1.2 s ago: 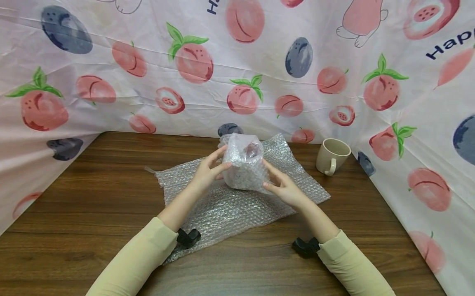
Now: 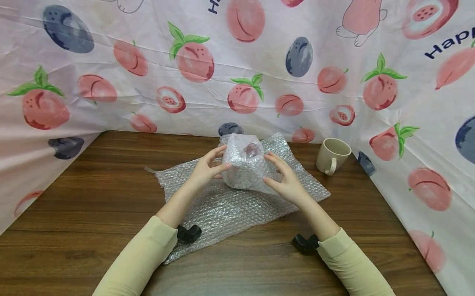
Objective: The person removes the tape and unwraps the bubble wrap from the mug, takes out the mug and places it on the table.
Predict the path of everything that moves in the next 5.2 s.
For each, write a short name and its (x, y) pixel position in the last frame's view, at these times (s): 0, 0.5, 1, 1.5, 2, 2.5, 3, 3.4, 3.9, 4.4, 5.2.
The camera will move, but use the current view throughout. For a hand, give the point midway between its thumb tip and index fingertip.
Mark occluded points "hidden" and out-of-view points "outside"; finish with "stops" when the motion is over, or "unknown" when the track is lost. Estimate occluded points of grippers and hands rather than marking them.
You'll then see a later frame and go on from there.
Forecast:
right hand: (255, 166) (243, 164) (238, 165) (237, 166) (237, 166) (236, 169) (238, 168) (238, 167) (238, 166) (240, 160) (230, 144)

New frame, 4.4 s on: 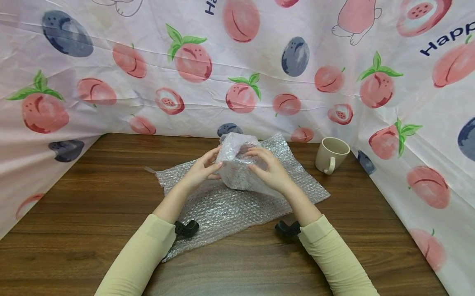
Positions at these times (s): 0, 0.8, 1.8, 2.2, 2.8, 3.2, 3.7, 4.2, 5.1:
left hand: (215, 154) (215, 155) (214, 155) (214, 155) (214, 155) (212, 157) (211, 156) (209, 155) (192, 141)
right hand: (238, 160) (228, 144) (236, 140) (236, 139) (235, 135) (237, 133) (241, 140) (243, 148) (245, 156)

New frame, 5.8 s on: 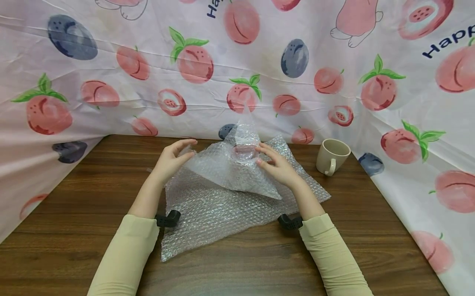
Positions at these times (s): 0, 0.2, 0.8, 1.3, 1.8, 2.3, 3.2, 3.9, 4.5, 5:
bubble wrap sheet: (235, 166) (234, 166) (235, 167) (235, 167) (235, 167) (235, 168) (233, 169) (232, 171) (230, 175) (229, 177)
left hand: (188, 147) (188, 151) (183, 159) (181, 153) (194, 155) (192, 159) (186, 165) (180, 173) (176, 184) (182, 180)

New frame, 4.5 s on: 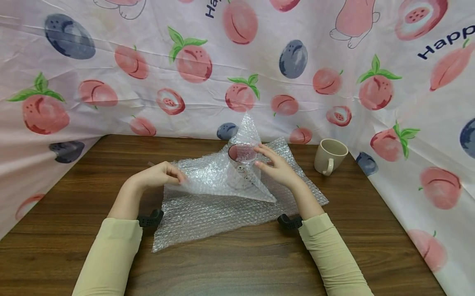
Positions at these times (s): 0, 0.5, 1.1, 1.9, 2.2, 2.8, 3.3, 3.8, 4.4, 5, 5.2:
bubble wrap sheet: (229, 174) (228, 176) (227, 178) (226, 185) stops
left hand: (175, 183) (181, 179) (188, 187) (190, 197) stops
right hand: (247, 156) (247, 156) (247, 156) (245, 156) (244, 157) (243, 158) (237, 162) (235, 165) (236, 164) stops

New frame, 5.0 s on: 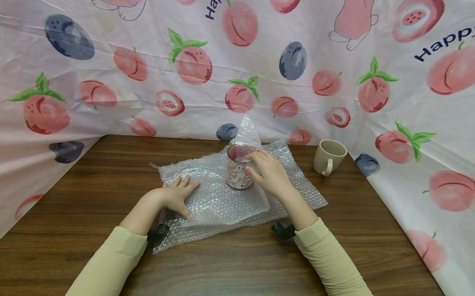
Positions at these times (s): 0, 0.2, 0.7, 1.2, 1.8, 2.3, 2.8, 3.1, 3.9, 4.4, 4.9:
bubble wrap sheet: (226, 187) (226, 186) (225, 187) (226, 187) (227, 187) (229, 186) (232, 185) (232, 185) (235, 184) stops
right hand: (238, 164) (239, 163) (243, 160) (248, 157) (260, 153) (271, 149) (280, 154) (283, 153) (288, 158) (278, 167) (272, 171)

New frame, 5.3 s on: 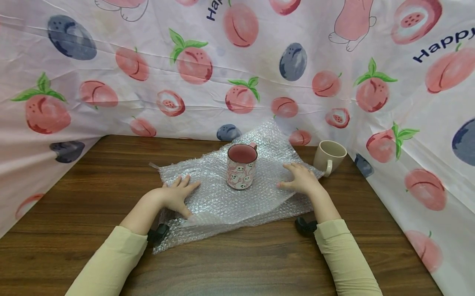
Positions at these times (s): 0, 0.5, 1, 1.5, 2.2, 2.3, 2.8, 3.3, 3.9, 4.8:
right hand: (272, 174) (270, 178) (270, 179) (269, 177) (261, 165) (260, 165) (253, 163) (247, 163) (243, 160) (239, 159)

